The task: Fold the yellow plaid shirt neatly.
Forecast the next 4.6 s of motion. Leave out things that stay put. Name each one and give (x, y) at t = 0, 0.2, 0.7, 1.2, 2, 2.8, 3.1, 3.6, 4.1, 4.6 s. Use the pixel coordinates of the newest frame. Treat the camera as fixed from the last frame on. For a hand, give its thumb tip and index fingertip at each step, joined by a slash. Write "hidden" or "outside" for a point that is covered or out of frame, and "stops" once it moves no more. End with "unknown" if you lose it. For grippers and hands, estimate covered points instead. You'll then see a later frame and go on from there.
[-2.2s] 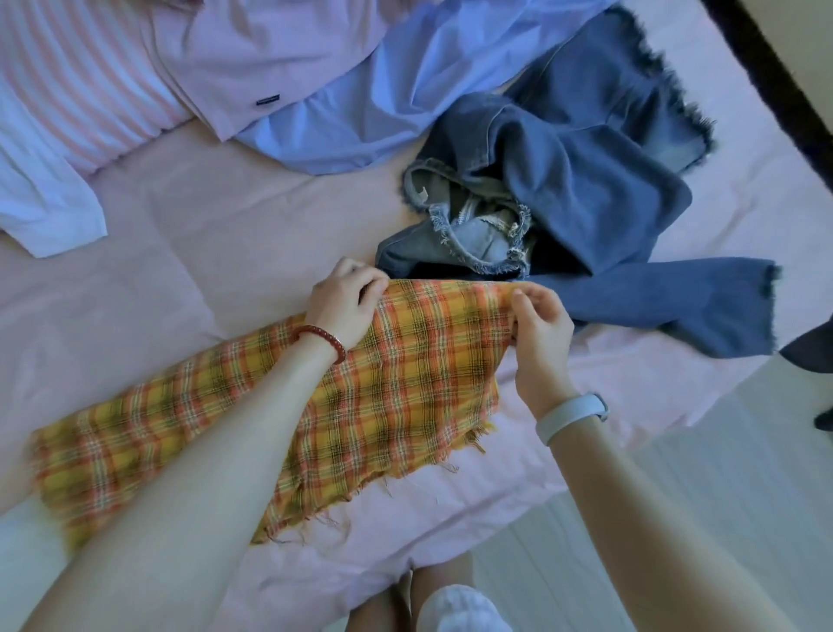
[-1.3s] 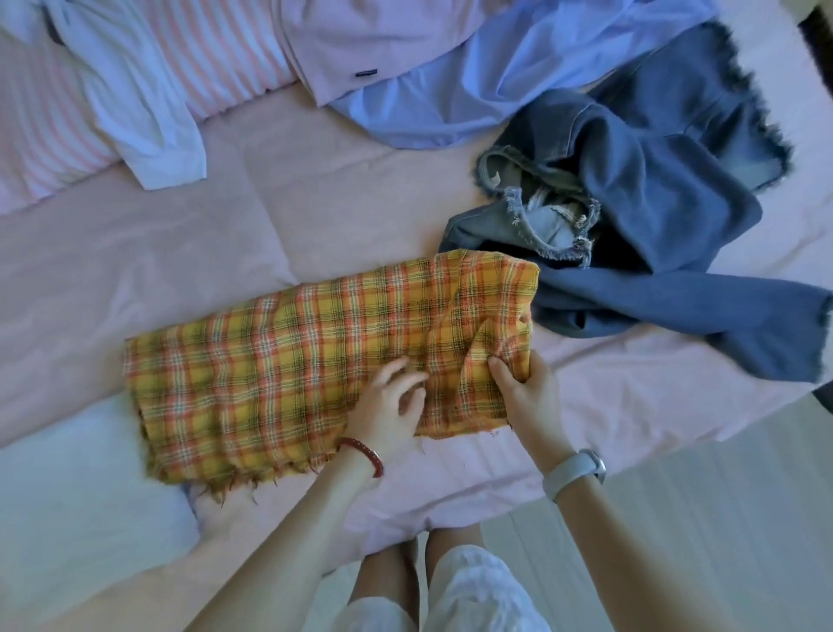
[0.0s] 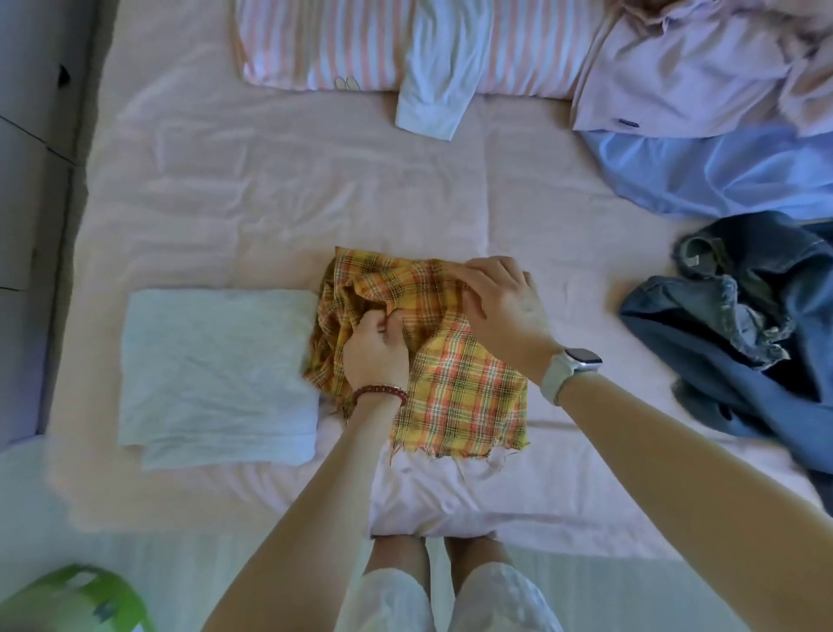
yellow plaid shirt: (423, 354) (425, 357) (421, 355) (421, 349) (418, 353) (402, 351) (403, 352) (408, 353) (423, 355) (462, 354)
left hand: (391, 307)/(390, 320) (332, 295)/(339, 301) (357, 345)/(355, 341) (319, 332)/(310, 340) (333, 246)/(326, 256) (513, 267)/(493, 260) (489, 256)/(482, 248) (393, 319)/(378, 283) (390, 291)/(334, 242) (414, 299)/(383, 305)
right hand: (469, 289)/(452, 274) (462, 318)/(454, 282) (401, 271)/(403, 246) (400, 247)/(395, 236) (507, 252)/(527, 285) (495, 352)/(515, 337) (505, 359)/(524, 340) (460, 321)/(461, 292) (493, 343)/(510, 333) (541, 340)/(553, 328)

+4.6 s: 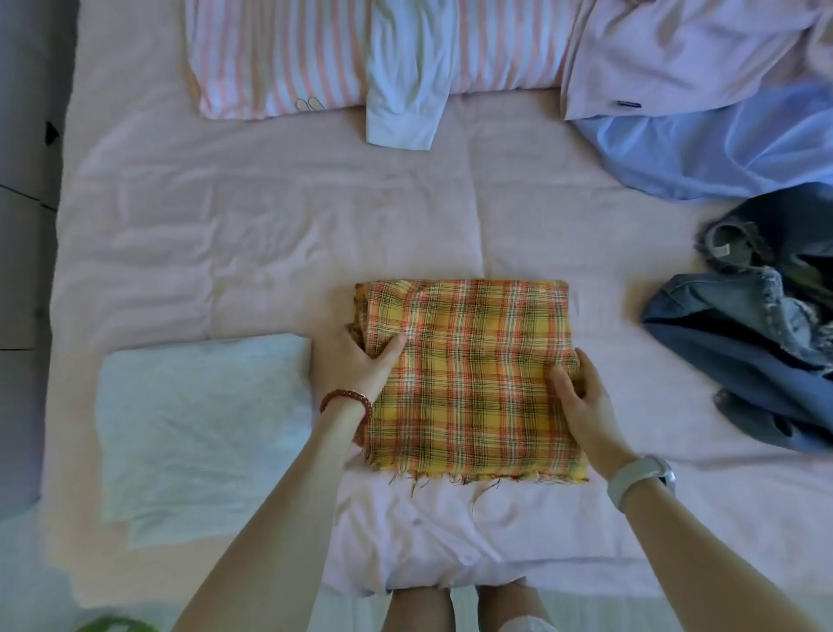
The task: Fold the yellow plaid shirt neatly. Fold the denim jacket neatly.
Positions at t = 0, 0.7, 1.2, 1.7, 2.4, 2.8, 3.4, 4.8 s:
yellow plaid shirt: (469, 379) (234, 442) (214, 446) (246, 436) (219, 408) stops
blue denim jacket: (761, 319) (761, 319) (761, 319) (761, 319) (761, 319) (761, 319) outside outside
left hand: (404, 331)/(372, 339) (58, 415)/(53, 386) (164, 427)/(146, 390) (196, 415)/(164, 389) (455, 369)/(419, 319) (816, 358)/outside outside (722, 354)/(711, 335)
right hand: (553, 363)/(566, 345) (314, 426)/(323, 393) (235, 425)/(218, 377) (259, 410)/(253, 365) (595, 405)/(576, 365) outside outside outside

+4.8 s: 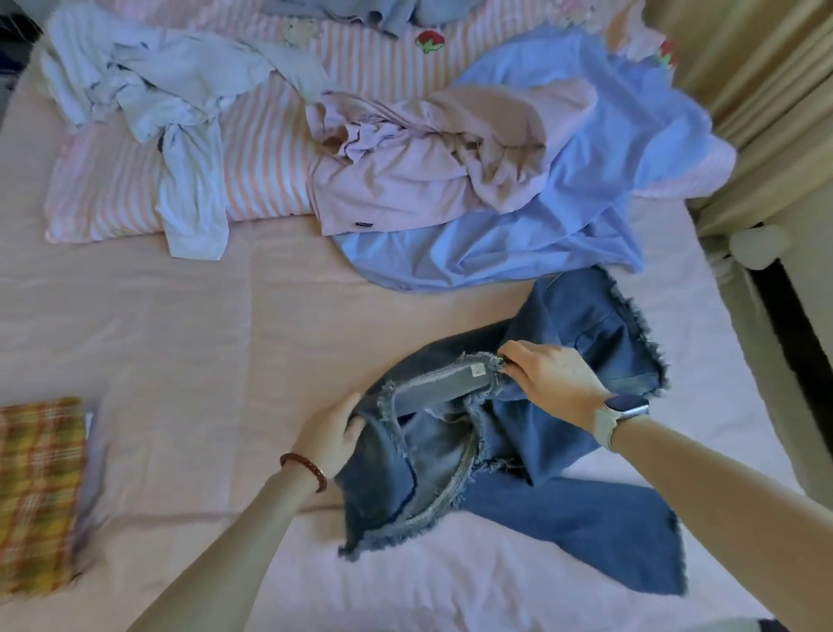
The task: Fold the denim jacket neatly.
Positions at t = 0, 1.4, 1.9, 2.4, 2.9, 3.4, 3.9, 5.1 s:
blue denim jacket: (514, 430) outside (287, 432) (318, 403) (332, 408) (352, 409) (368, 387) (358, 400)

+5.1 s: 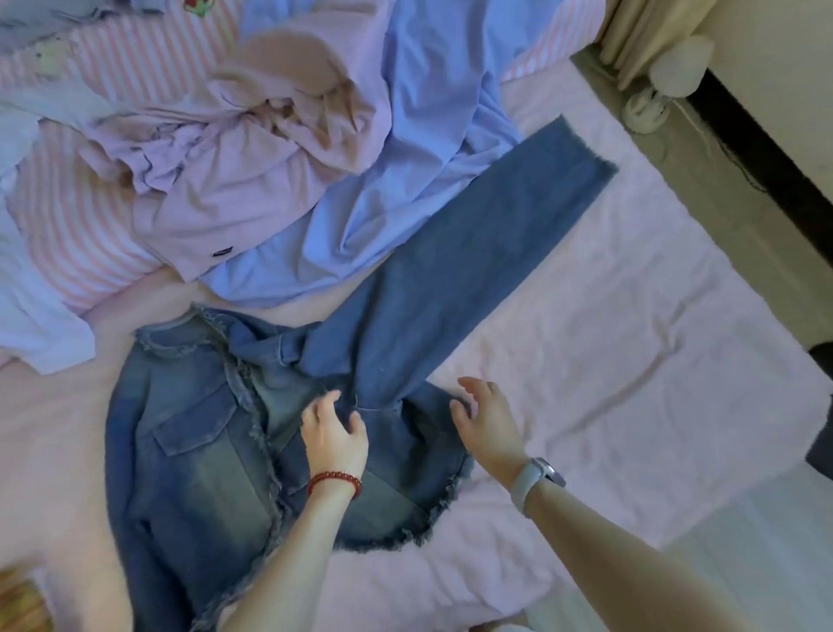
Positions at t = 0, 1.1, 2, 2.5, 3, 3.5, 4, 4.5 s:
blue denim jacket: (280, 450) (261, 384) (266, 401) (280, 414) (275, 406) (270, 396) (269, 383) (291, 351)
left hand: (353, 414)/(336, 393) (272, 279)/(263, 257) (312, 488)/(318, 493) (324, 536)/(333, 558) (257, 377)/(254, 361) (253, 296)/(249, 312) (398, 324)/(395, 291) (439, 284)/(413, 249)
right hand: (457, 397)/(460, 380) (344, 256)/(337, 227) (469, 412)/(445, 382) (493, 456)/(469, 428) (358, 370)/(332, 340) (399, 304)/(404, 279) (534, 235)/(536, 255) (642, 243)/(646, 228)

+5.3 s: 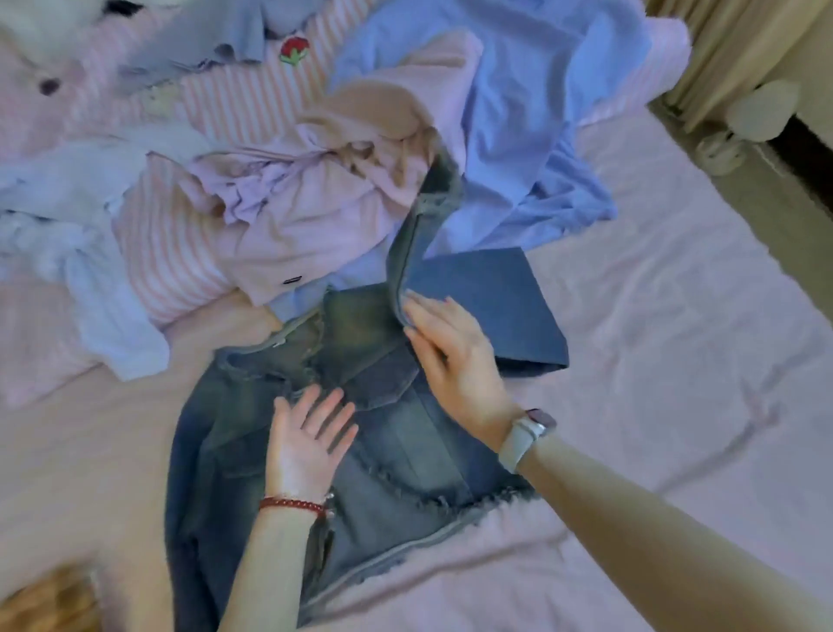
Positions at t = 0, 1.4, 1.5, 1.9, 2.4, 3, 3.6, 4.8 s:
blue denim jacket: (351, 424) (314, 452) (316, 449) (322, 443) (330, 438) (329, 438) (325, 446) (159, 575)
left hand: (289, 392)/(326, 385) (176, 534)/(178, 533) (180, 578)/(173, 579) (274, 481)/(241, 452) (378, 322)/(372, 358) (363, 342)/(352, 316) (349, 541)/(337, 505) outside
right hand: (409, 322)/(394, 296) (438, 413)/(439, 371) (428, 422)/(426, 382) (438, 425)/(430, 389) (476, 393)/(468, 374) (478, 410)/(468, 383) (459, 539)/(466, 510) outside

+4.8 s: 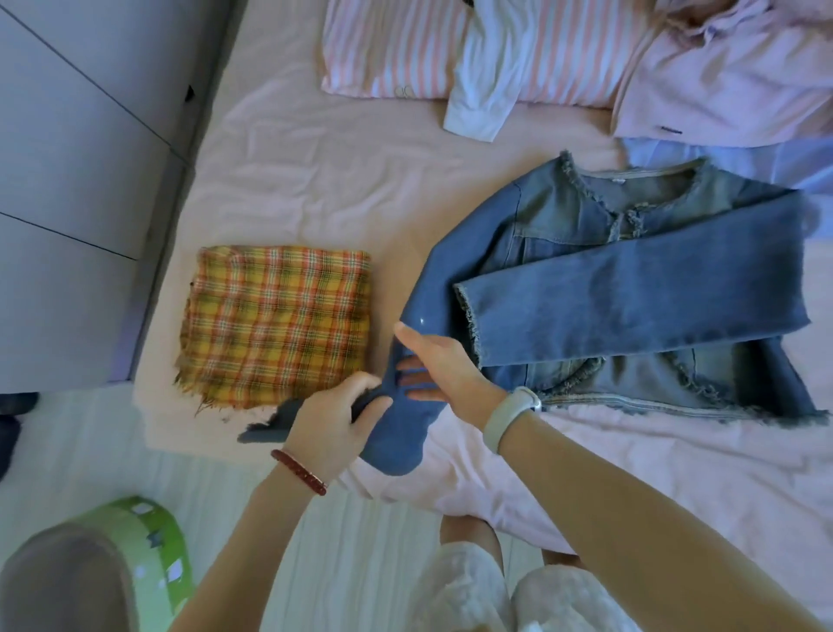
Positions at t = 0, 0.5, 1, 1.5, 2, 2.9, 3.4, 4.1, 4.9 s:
blue denim jacket: (625, 293) (633, 290) (640, 300) (651, 304) (674, 305) (621, 300) (619, 300) (616, 301) (644, 289)
right hand: (391, 334)/(394, 354) (434, 387)/(437, 398) (480, 408)/(484, 408) (673, 354)/(678, 371) outside (759, 381)/(773, 355) (800, 352)/(800, 357) (775, 334)/(797, 330) (714, 290)/(713, 273)

